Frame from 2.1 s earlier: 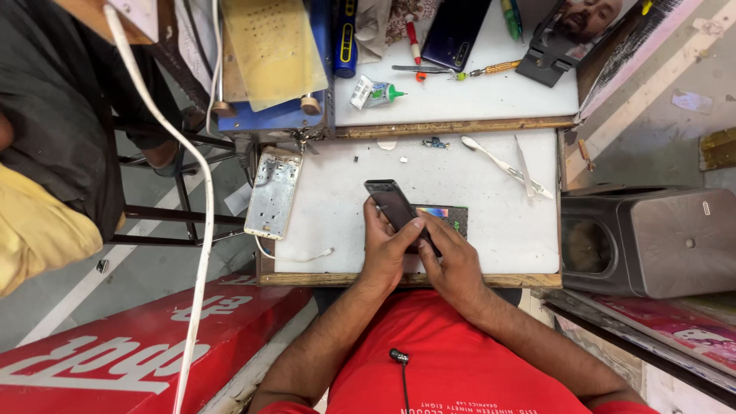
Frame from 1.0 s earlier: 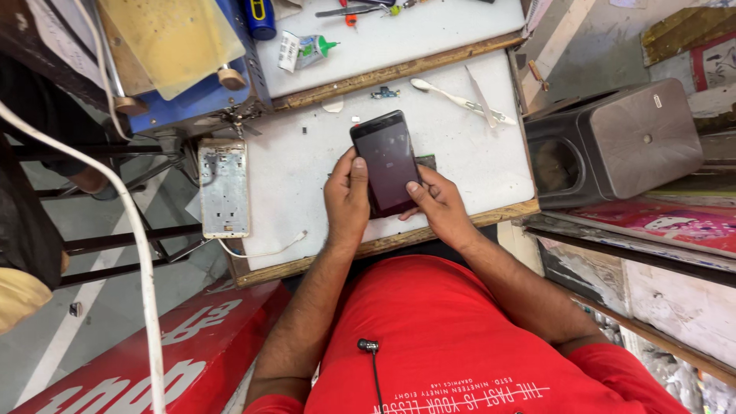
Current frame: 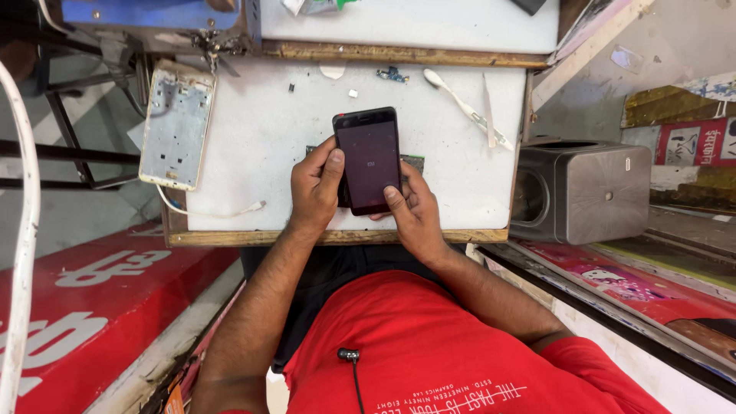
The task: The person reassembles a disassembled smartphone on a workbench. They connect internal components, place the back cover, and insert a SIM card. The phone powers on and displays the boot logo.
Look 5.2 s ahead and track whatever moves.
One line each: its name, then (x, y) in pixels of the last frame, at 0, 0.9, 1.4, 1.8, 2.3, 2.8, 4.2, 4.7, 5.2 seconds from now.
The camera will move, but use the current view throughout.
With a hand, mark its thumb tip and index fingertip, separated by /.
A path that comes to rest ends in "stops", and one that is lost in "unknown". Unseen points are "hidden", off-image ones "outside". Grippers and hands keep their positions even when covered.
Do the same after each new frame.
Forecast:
black smartphone: (369, 161) (368, 153) (362, 153) (361, 157) (367, 158) (369, 158) (350, 162) (334, 160) (331, 180)
left hand: (338, 154)/(347, 134) (339, 149)/(348, 129) (350, 154)/(347, 129) (349, 156)/(346, 133) (354, 158)/(352, 134) (356, 159)/(354, 137) (308, 149)/(383, 164) (292, 141)/(360, 157) (291, 150)/(363, 177)
right hand: (388, 188)/(387, 159) (389, 183)/(392, 154) (380, 185)/(392, 147) (381, 189)/(397, 149) (385, 191)/(403, 156) (386, 192)/(405, 155) (365, 193)/(404, 139) (424, 193)/(429, 163) (373, 184)/(370, 171)

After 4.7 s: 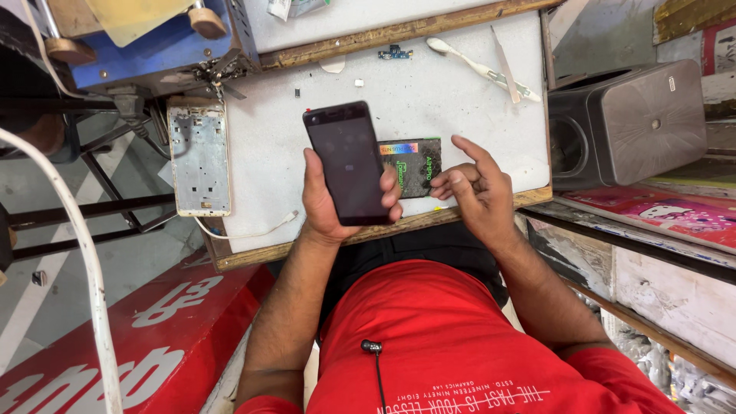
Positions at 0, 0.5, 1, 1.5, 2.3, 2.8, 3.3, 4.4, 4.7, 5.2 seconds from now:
black smartphone: (348, 163) (349, 185) (350, 182) (353, 184) (357, 189) (347, 188) (345, 182) (360, 171) (354, 156) (349, 154)
left hand: (302, 153)/(374, 155) (303, 163)/(382, 175) (305, 164)/(386, 175) (306, 170)/(388, 172) (312, 178)/(394, 174) (304, 165)/(383, 173) (305, 163)/(375, 167) (313, 157)/(396, 157) (312, 147)/(384, 144) (306, 142)/(377, 139)
right hand: (449, 175)/(449, 142) (393, 180)/(388, 167) (392, 177)/(387, 171) (392, 176)/(386, 174) (410, 181)/(396, 169) (405, 190)/(380, 175) (388, 188)/(377, 175) (412, 161)/(395, 157) (443, 144)/(427, 148) (453, 127)/(442, 148)

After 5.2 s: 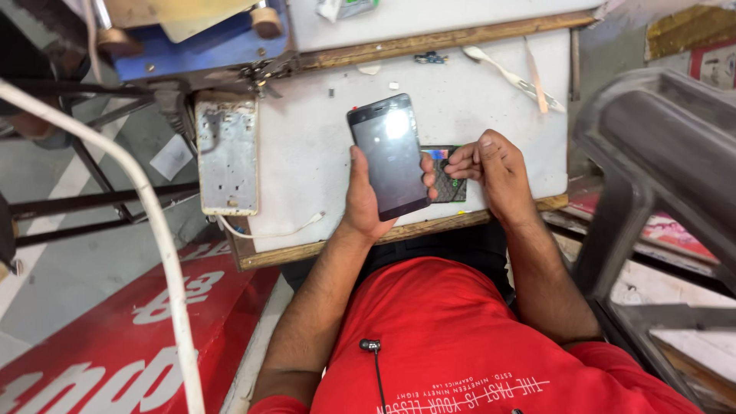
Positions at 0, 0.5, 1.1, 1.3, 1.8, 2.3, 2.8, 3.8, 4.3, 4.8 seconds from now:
black smartphone: (390, 158) (376, 155) (364, 150) (366, 149) (380, 150) (415, 166) (451, 138) (451, 155) (447, 153) (458, 163)
white charging cable: (268, 236) (268, 236) (268, 236) (268, 236) (268, 236) (268, 236) (268, 236) (277, 226) (264, 267) (264, 267)
left hand: (349, 143)/(418, 145) (333, 145)/(402, 140) (325, 146)/(396, 140) (326, 145)/(398, 138) (337, 142)/(408, 138) (376, 150)/(442, 152) (403, 199)/(395, 159) (376, 175)/(365, 154) (419, 185)/(411, 175) (424, 196)/(420, 182)
right hand: (487, 137)/(474, 156) (487, 103)/(472, 111) (589, 85)/(588, 73) (524, 101)/(543, 79) (530, 103)/(539, 89) (444, 172)/(427, 161) (458, 143)/(445, 135) (465, 158)/(442, 145) (457, 165)/(439, 152) (461, 177)/(440, 153)

